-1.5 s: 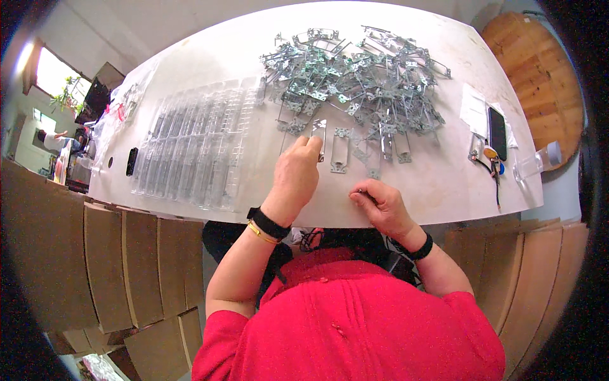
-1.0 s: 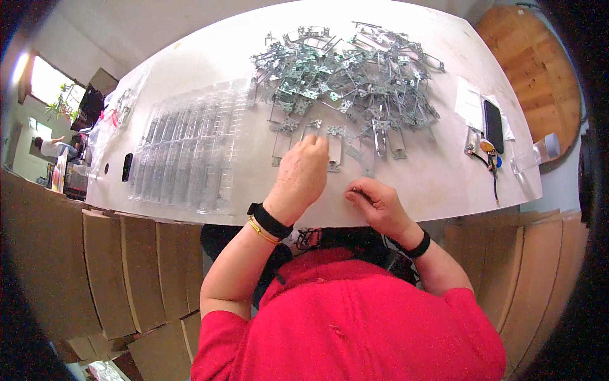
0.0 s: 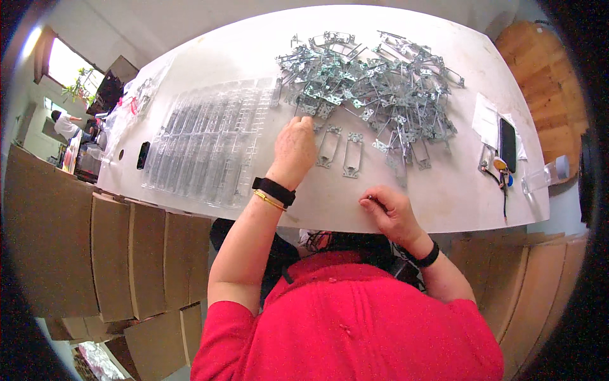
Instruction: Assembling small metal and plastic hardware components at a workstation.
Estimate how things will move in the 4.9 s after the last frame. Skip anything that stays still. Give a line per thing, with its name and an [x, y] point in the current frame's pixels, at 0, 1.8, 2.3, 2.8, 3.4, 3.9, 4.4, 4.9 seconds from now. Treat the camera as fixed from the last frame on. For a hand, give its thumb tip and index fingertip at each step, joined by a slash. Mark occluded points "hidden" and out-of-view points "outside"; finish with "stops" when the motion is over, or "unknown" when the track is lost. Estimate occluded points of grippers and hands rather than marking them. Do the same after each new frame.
rectangular metal bracket: hidden [331, 212] [331, 194] stops
thin metal rod tool: [372, 199] [372, 194] [374, 193] [373, 182] [369, 183] stops
left hand: [307, 132]/[307, 127] [313, 221]/[319, 211] [317, 191]/[313, 185] [327, 201]/[318, 182] stops
right hand: [364, 204]/[364, 200] [368, 198]/[365, 191] [373, 196]/[369, 189] [370, 183]/[369, 179] [364, 186]/[365, 182] stops

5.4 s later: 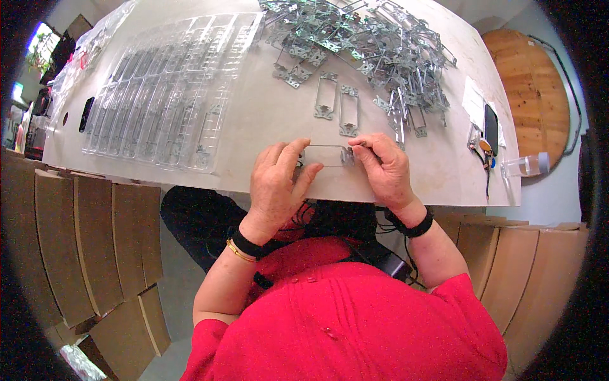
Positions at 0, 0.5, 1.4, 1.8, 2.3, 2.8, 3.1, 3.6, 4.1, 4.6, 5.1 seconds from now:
rectangular metal bracket: [324, 155] [325, 157] [321, 152] [321, 152] [321, 152] [321, 152] [321, 152] [316, 152] stops
thin metal rod tool: [359, 145] [363, 143] [362, 152] [362, 152] [360, 152] [360, 152] [358, 153] [354, 150] [350, 164] [345, 171] [354, 162]
left hand: [315, 166]/[306, 141] [314, 167]/[306, 141] [313, 163]/[300, 140] [313, 162]/[301, 140] [311, 163]/[301, 140] [312, 163]/[302, 141] [311, 163]/[302, 140] [303, 164]/[297, 138] [297, 153]/[290, 126] [308, 151]/[286, 134] [305, 152]/[300, 133]
right hand: [355, 147]/[355, 142] [357, 148]/[357, 143] [356, 155]/[358, 150] [356, 155]/[355, 150] [353, 156]/[355, 151] [352, 155]/[355, 150] [350, 157]/[354, 151] [350, 154]/[350, 147] [342, 170]/[343, 164] [339, 178]/[340, 174] [348, 168]/[344, 158]

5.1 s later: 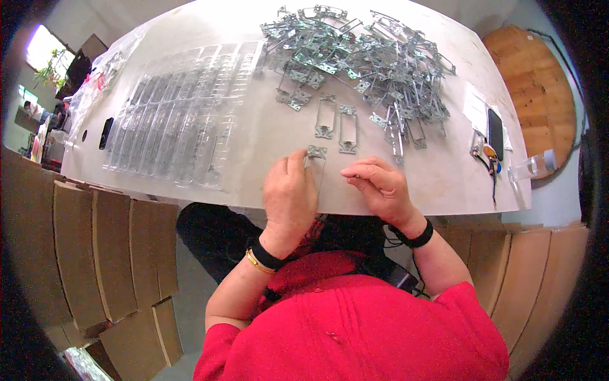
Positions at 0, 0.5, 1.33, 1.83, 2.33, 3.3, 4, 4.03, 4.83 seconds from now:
rectangular metal bracket: [316, 172] [318, 172] [324, 185] [335, 192] stops
thin metal rod tool: [354, 177] [347, 177] [359, 166] stops
left hand: [309, 170]/[303, 152] [324, 182]/[309, 160] [326, 196]/[320, 168] [335, 202]/[332, 175] stops
right hand: [349, 183]/[344, 174] [348, 183]/[342, 174] [359, 168]/[358, 160] [356, 170]/[358, 164] stops

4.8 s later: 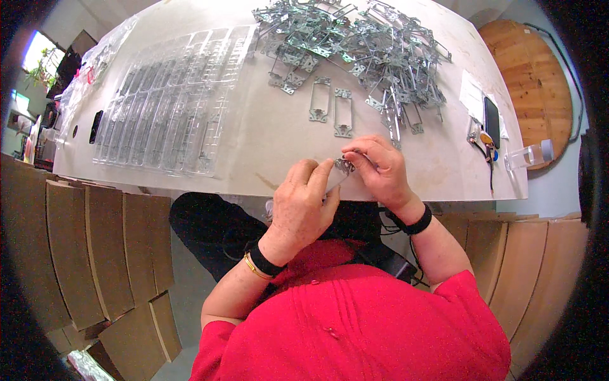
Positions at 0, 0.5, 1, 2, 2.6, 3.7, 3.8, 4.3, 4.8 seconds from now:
rectangular metal bracket: [332, 179] [320, 172] [320, 173] [321, 173] [322, 173] [320, 165] stops
thin metal rod tool: [355, 153] [356, 153] [354, 155] [355, 154] [353, 154] [364, 146] [364, 145] [364, 143] [360, 140]
left hand: [332, 189]/[331, 160] [323, 181]/[315, 154] unknown

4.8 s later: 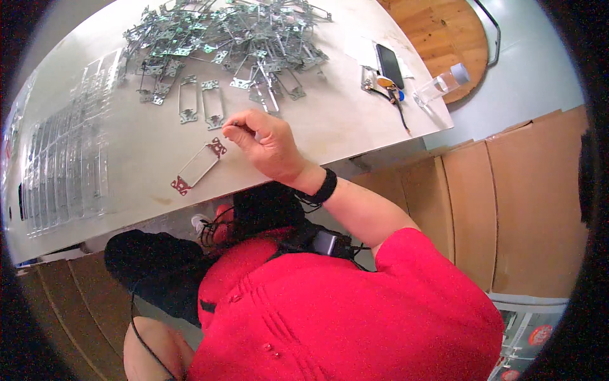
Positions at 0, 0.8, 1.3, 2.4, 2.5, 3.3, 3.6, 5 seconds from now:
rectangular metal bracket: [199, 166] [199, 166] [199, 166] [209, 163] [208, 163] [210, 160] [206, 155] [178, 155]
thin metal rod tool: [236, 126] [236, 128] [237, 130] [241, 135] [241, 135] [241, 140] [243, 134] [245, 127]
left hand: [256, 368]/[253, 356] [247, 380]/[255, 357] outside/[248, 370] [214, 181]/[199, 147] [215, 181]/[199, 147] [218, 176]/[201, 144] [215, 167]/[196, 134] [171, 168]/[174, 159]
right hand: [226, 132]/[228, 126] [224, 133]/[227, 128] [225, 133]/[228, 128] [236, 139]/[236, 133] [236, 140]/[236, 133] [234, 147]/[235, 141] [240, 135]/[242, 132] [244, 124]/[244, 123]

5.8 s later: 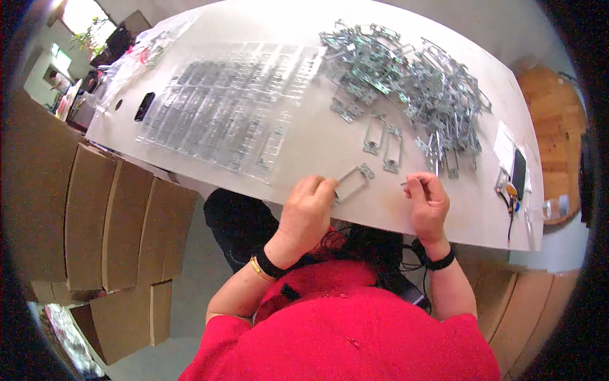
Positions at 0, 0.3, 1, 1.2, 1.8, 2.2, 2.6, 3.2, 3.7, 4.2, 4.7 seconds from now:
rectangular metal bracket: [350, 184] [354, 184] [235, 149] [168, 127] [181, 67] [208, 71] [221, 77] hidden hidden hidden hidden
rectangular metal bracket: [375, 133] [375, 133] [375, 133] [375, 133] [375, 133] [375, 133] [375, 133] [375, 133] [375, 133] [365, 149] [353, 176]
thin metal rod tool: [406, 183] [406, 184] [405, 185] [403, 187] [400, 194] [399, 195] [399, 194] [408, 194] [401, 191] [399, 197] [400, 197]
left hand: [330, 196]/[334, 183] [343, 204]/[342, 194] [229, 149]/[227, 144] [159, 117]/[159, 117] [171, 76]/[169, 79] [203, 79]/[202, 80] [214, 82]/[213, 83] [214, 78]/[207, 78] [360, 161]/[357, 151] [354, 172]/[349, 163] [351, 225]/[353, 191]
right hand: [411, 178]/[409, 179] [411, 180]/[409, 181] [410, 179]/[409, 181] [408, 182]/[407, 184] [402, 191]/[403, 192] [401, 193]/[402, 194] [401, 192]/[403, 194] [399, 191]/[400, 191] [394, 192]/[394, 191] [391, 202]/[392, 199] [395, 198]/[395, 195]

